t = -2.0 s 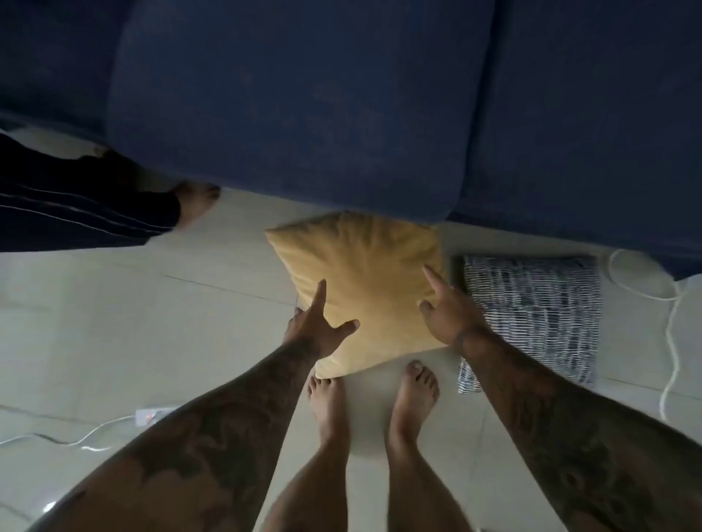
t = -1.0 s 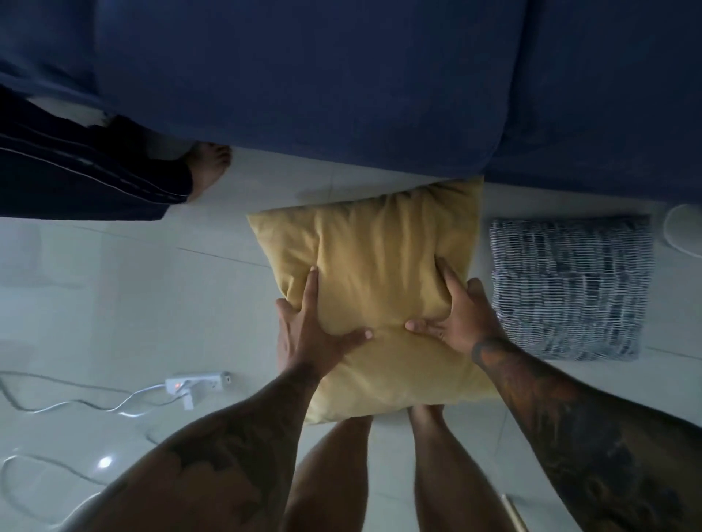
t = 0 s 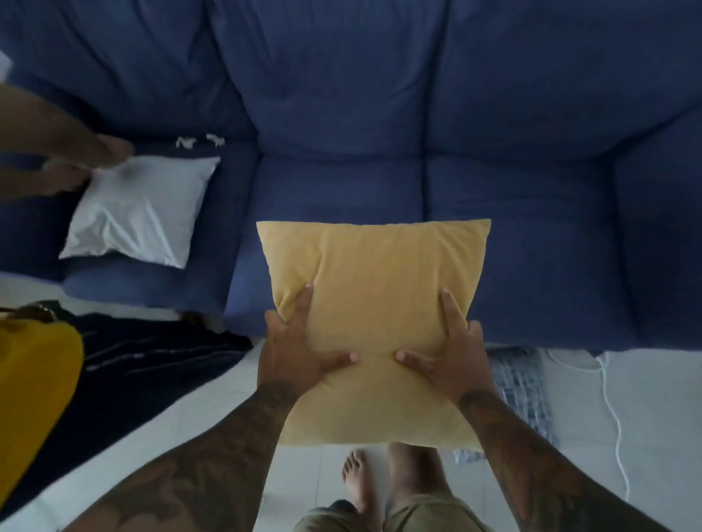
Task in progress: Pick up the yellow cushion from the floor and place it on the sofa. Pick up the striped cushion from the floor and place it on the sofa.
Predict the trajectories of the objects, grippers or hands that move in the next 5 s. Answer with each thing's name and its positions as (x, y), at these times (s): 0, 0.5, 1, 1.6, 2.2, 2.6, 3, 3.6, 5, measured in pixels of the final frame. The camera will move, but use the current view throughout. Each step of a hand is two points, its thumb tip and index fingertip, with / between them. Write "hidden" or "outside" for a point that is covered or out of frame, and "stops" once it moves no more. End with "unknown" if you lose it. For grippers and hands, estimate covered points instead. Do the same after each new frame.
yellow cushion: (375, 331) (373, 223) (357, 219) (347, 219) stops
left hand: (361, 359)/(307, 285) (361, 216)/(320, 168) (344, 208)/(309, 169) (357, 219)/(330, 190) (472, 293)/(435, 229) (692, 478)/(607, 373) outside/(685, 409) outside/(613, 415) (593, 456)/(545, 410)
right hand: (395, 355)/(452, 288) (384, 221)/(429, 179) (361, 211)/(400, 179) (391, 220)/(422, 200) (540, 303)/(587, 267) outside outside outside (660, 458)/(656, 423)

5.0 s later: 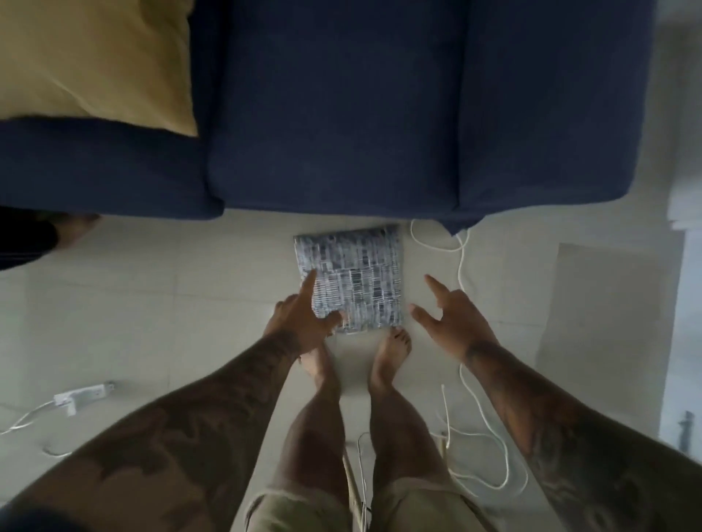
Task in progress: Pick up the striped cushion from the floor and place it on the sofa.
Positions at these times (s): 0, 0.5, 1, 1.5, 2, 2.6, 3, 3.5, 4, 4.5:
black and white striped cushion: (351, 280) (351, 280) (351, 283) (339, 301) (297, 259) (365, 37) outside outside (337, 9) (339, 24)
left hand: (341, 309)/(311, 267) (346, 287)/(319, 261) (345, 293)/(316, 255) (330, 309)/(293, 254) (257, 302)/(134, 129) (317, 57)/outside outside outside (328, 17)/outside (327, 34)/outside
right hand: (406, 306)/(426, 275) (367, 282)/(384, 255) (359, 291)/(379, 252) (348, 314)/(383, 257) (317, 300)/(429, 149) (393, 58)/outside outside outside (354, 41)/outside (352, 43)/outside

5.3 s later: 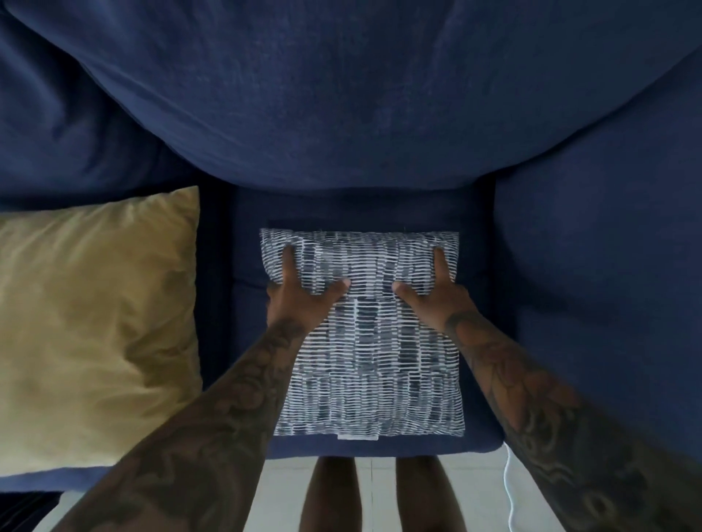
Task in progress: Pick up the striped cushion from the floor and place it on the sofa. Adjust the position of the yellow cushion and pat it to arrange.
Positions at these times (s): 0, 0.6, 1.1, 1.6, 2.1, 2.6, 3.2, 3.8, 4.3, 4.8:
yellow cushion: (82, 335) (82, 335) (82, 335) (82, 335) (82, 335) (82, 335) (82, 335) (77, 336) outside outside
black and white striped cushion: (366, 331) (364, 294) (377, 170) (378, 173) (385, 196) stops
left hand: (350, 281)/(289, 243) (356, 302)/(268, 223) (346, 215)/(230, 137) (338, 231)/(226, 171) (317, 246)/(210, 182) (156, 295)/(38, 249) outside outside outside outside
right hand: (390, 283)/(438, 246) (387, 293)/(466, 211) (405, 210)/(526, 139) (404, 228)/(524, 164) (404, 250)/(525, 182) (216, 321)/(265, 234) (50, 326)/(110, 274) (6, 302)/(116, 257) outside outside

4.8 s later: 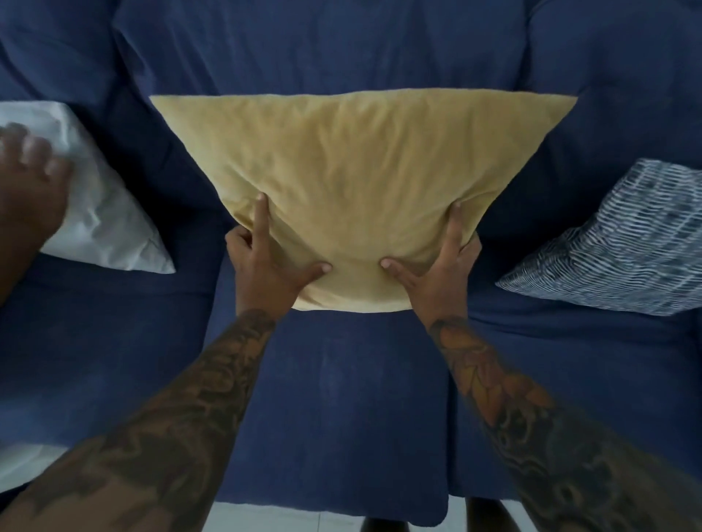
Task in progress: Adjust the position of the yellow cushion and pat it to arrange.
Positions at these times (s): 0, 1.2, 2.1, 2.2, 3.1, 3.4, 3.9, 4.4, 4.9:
yellow cushion: (360, 208) (345, 212) (351, 211) (349, 199) stops
left hand: (333, 269)/(260, 196) (326, 252)/(244, 199) (296, 217)/(231, 199) (298, 189)/(227, 171) (321, 246)/(269, 216) (328, 210)/(279, 186) (319, 280)/(267, 251) (330, 234)/(288, 216) (324, 308)/(278, 276)
right hand: (376, 259)/(456, 200) (370, 251)/(452, 207) (403, 220)/(468, 193) (409, 196)/(476, 175) (369, 242)/(414, 202) (365, 202)/(405, 173) (373, 289)/(406, 247) (368, 246)/(386, 208) (381, 312)/(409, 265)

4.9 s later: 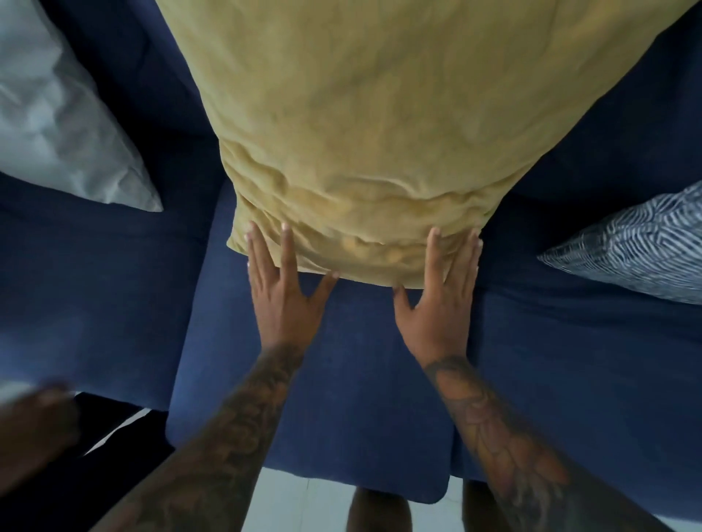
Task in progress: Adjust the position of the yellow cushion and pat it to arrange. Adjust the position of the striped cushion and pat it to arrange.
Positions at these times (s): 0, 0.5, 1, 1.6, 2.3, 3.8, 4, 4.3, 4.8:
left hand: (333, 268)/(279, 225) (338, 261)/(292, 211) (618, 333)/(563, 279) outside outside (679, 259)/(663, 220) (678, 302)/(676, 260) (659, 301)/(658, 260) (672, 290)/(654, 257)
right hand: (401, 280)/(447, 225) (410, 276)/(433, 210) outside outside outside outside outside outside outside

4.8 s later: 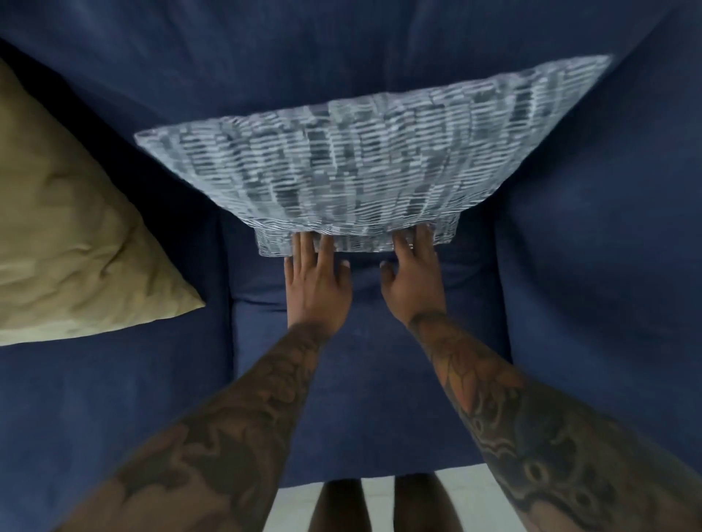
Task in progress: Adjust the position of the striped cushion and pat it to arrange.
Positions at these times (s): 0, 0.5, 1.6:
left hand: (341, 261)/(325, 233) (316, 211)/(241, 185) (343, 165)/(277, 133)
right hand: (390, 264)/(394, 230) (427, 194)/(496, 159) (398, 153)/(456, 113)

